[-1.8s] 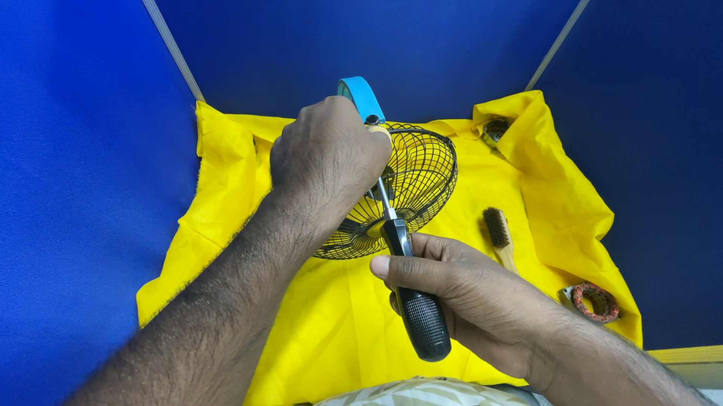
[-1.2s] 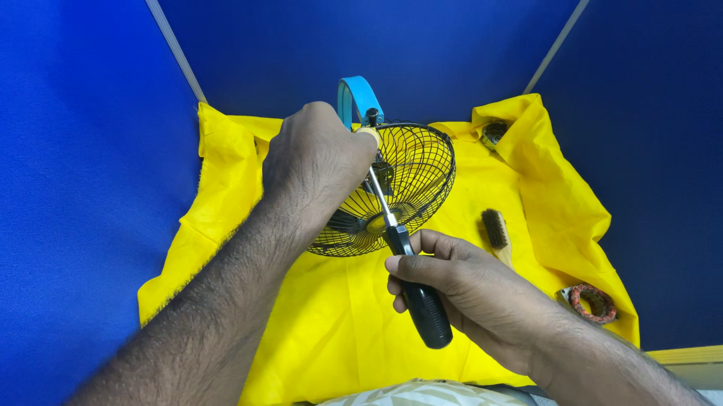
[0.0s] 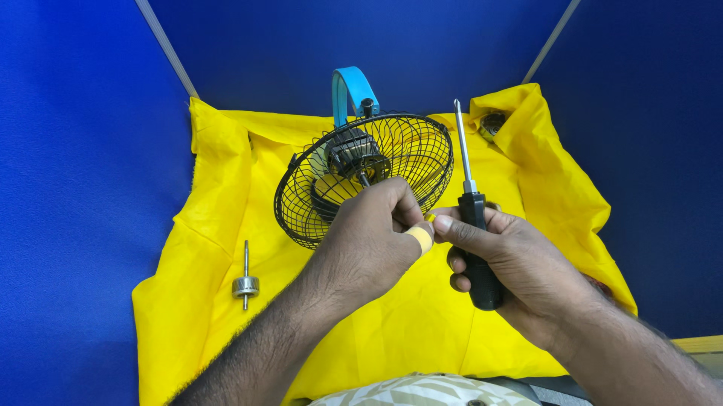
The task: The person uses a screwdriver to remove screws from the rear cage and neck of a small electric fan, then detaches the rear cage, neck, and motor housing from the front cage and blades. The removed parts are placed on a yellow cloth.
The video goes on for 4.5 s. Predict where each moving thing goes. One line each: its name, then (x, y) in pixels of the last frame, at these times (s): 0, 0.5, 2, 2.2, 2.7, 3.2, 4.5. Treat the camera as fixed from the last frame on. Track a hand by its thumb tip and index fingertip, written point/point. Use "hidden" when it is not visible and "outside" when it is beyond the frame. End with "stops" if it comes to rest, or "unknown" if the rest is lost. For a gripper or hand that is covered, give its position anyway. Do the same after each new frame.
small electric fan with black wire cage: (361, 167) (361, 167) (361, 167) (361, 167) (361, 167) (374, 174) (356, 205)
black-handled screwdriver: (472, 209) (496, 253) (523, 266) (529, 260) (480, 237) (469, 232) (455, 170)
small yellow cage clip: (430, 218) (466, 249) (473, 255) (473, 255) hidden hidden hidden
small metal screw: hidden (412, 257) (485, 258) (485, 258) hidden hidden hidden
left hand: (426, 232)/(411, 231) (410, 272)/(423, 261) (413, 266)/(414, 261) (369, 259)/(376, 253) (329, 185)/(278, 143) (389, 198)/(340, 59) (320, 248)/(265, 208)
right hand: (439, 220)/(434, 227) (472, 252)/(467, 252) (509, 258)/(504, 260) (517, 249)/(506, 252) (456, 248)/(456, 239) (445, 239)/(445, 226) (436, 201)/(427, 162)

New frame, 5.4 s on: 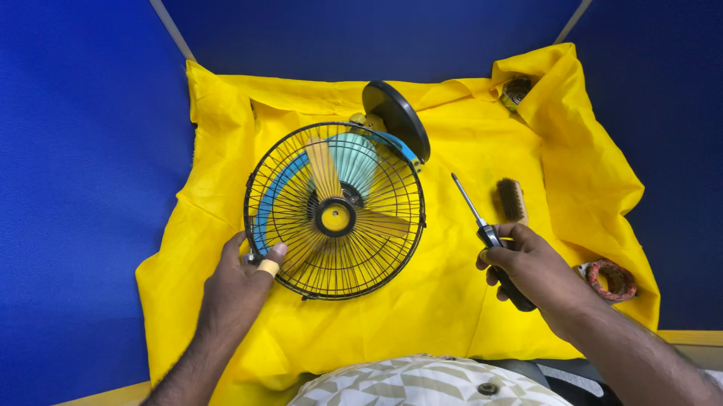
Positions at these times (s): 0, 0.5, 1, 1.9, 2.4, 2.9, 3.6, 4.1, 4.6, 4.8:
black-handled screwdriver: (493, 241) (467, 232) (463, 225) (456, 219) (456, 220) (458, 216) (453, 220) stops
left hand: (284, 251)/(243, 241) (321, 214)/(244, 172) (327, 227)/(246, 169) stops
right hand: (481, 251)/(484, 241) (465, 228)/(457, 231) (468, 219)/(457, 240) (473, 216)/(447, 231) (468, 221)/(451, 235) (458, 222)/(462, 228) (463, 219)/(445, 235) (458, 224)/(445, 237) (455, 222)/(445, 235) (445, 230)/(451, 231)

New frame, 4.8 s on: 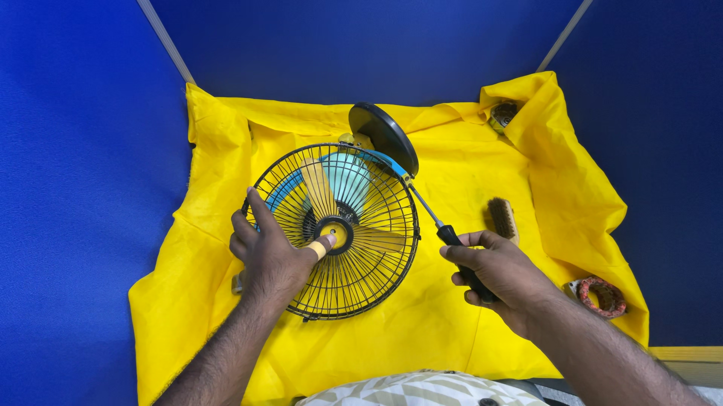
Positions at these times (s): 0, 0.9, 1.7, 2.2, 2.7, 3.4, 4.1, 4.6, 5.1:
black-handled screwdriver: (453, 241) (452, 244) (449, 245) (457, 239) (444, 196) (439, 186) (438, 188) (438, 193) (491, 253)
right hand: (446, 250)/(451, 250) (445, 251)/(451, 251) (454, 243)/(443, 255) (458, 239)/(451, 248) (416, 194)/(418, 206) (410, 187)/(423, 200) (411, 186)/(420, 199) (416, 191)/(421, 199) (474, 250)/(476, 259)

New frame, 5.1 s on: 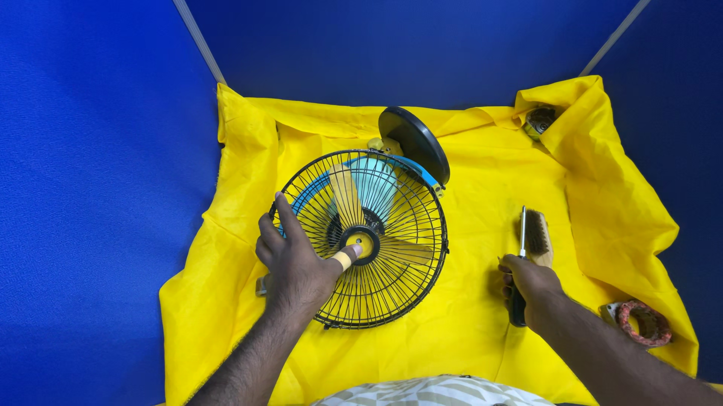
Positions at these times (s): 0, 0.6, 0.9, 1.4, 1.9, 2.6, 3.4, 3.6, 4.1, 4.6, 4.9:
black-handled screwdriver: (521, 266) (492, 242) (492, 251) (488, 247) (487, 245) (488, 245) (487, 241) (483, 238) (492, 241) (486, 248) (487, 240)
left hand: (358, 253)/(276, 196) (360, 254)/(276, 196) (368, 244)/(298, 172) (429, 195)/(433, 167) (430, 188)/(430, 183) stops
right hand: (503, 262)/(504, 271) (489, 237)/(479, 234) (491, 245)/(482, 251) (491, 244)/(481, 247) (491, 235)/(479, 251) (502, 241)/(473, 238) (486, 230)/(476, 245) (479, 245)/(478, 238) (504, 235)/(486, 242) (511, 241)/(486, 248) (492, 247)/(485, 247)

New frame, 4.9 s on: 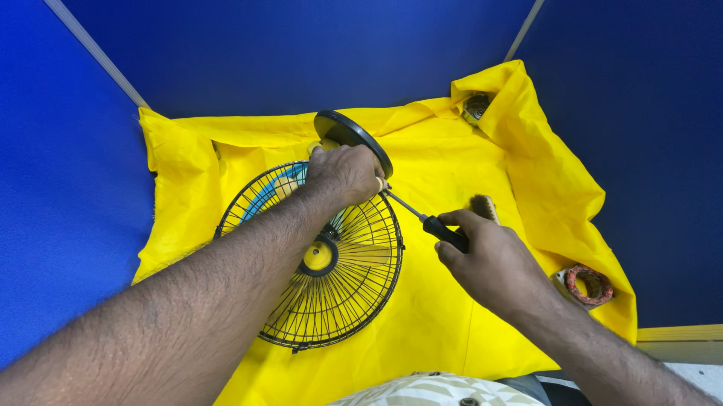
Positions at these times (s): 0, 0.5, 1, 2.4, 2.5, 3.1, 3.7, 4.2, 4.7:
left hand: (382, 188)/(378, 185) (382, 187)/(379, 185) (348, 199)/(321, 150) (318, 260)/(269, 183) (319, 260)/(270, 183) (317, 258)/(268, 183) (374, 177)/(376, 172) (374, 190)/(369, 180) (376, 190)/(378, 188)
right hand: (440, 235)/(436, 236) (441, 238)/(448, 221) (463, 220)/(444, 231) (445, 244)/(447, 210) (434, 241)/(451, 212) (451, 230)/(456, 222) (438, 243)/(446, 225) (445, 240)/(442, 242) (447, 244)/(443, 243)

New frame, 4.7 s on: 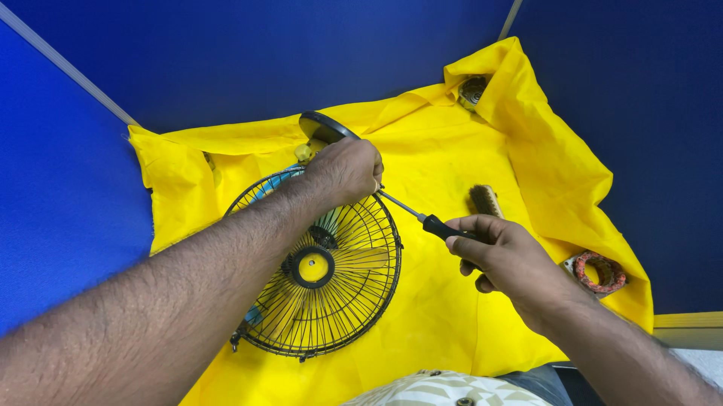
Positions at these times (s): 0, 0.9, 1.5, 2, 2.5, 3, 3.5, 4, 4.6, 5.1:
small electric fan with black wire cage: (315, 249) (317, 245) (318, 246) (319, 246) (315, 247) (286, 247) stops
black-handled screwdriver: (437, 227) (434, 226) (435, 228) (433, 229) (436, 226) (445, 222) (464, 240) (455, 233) (453, 230) (453, 236)
small yellow cage clip: hidden hidden hidden hidden hidden (376, 149) (387, 181) (395, 198) (404, 216) (405, 209)
left hand: (370, 187)/(372, 185) (375, 182)/(370, 180) (373, 186)/(369, 180) (373, 187)/(369, 181) (379, 185)/(376, 183) (368, 149)/(369, 146) (384, 192)/(379, 179) (390, 245)/(403, 213) (399, 227)/(397, 216) (398, 227)/(389, 225)
right hand: (445, 239)/(441, 237) (447, 253)/(463, 242) (439, 251)/(458, 240) (444, 246)/(454, 244) (440, 255)/(453, 220) (458, 236)/(444, 231) (444, 217)/(423, 228) (422, 212)/(409, 213) stops

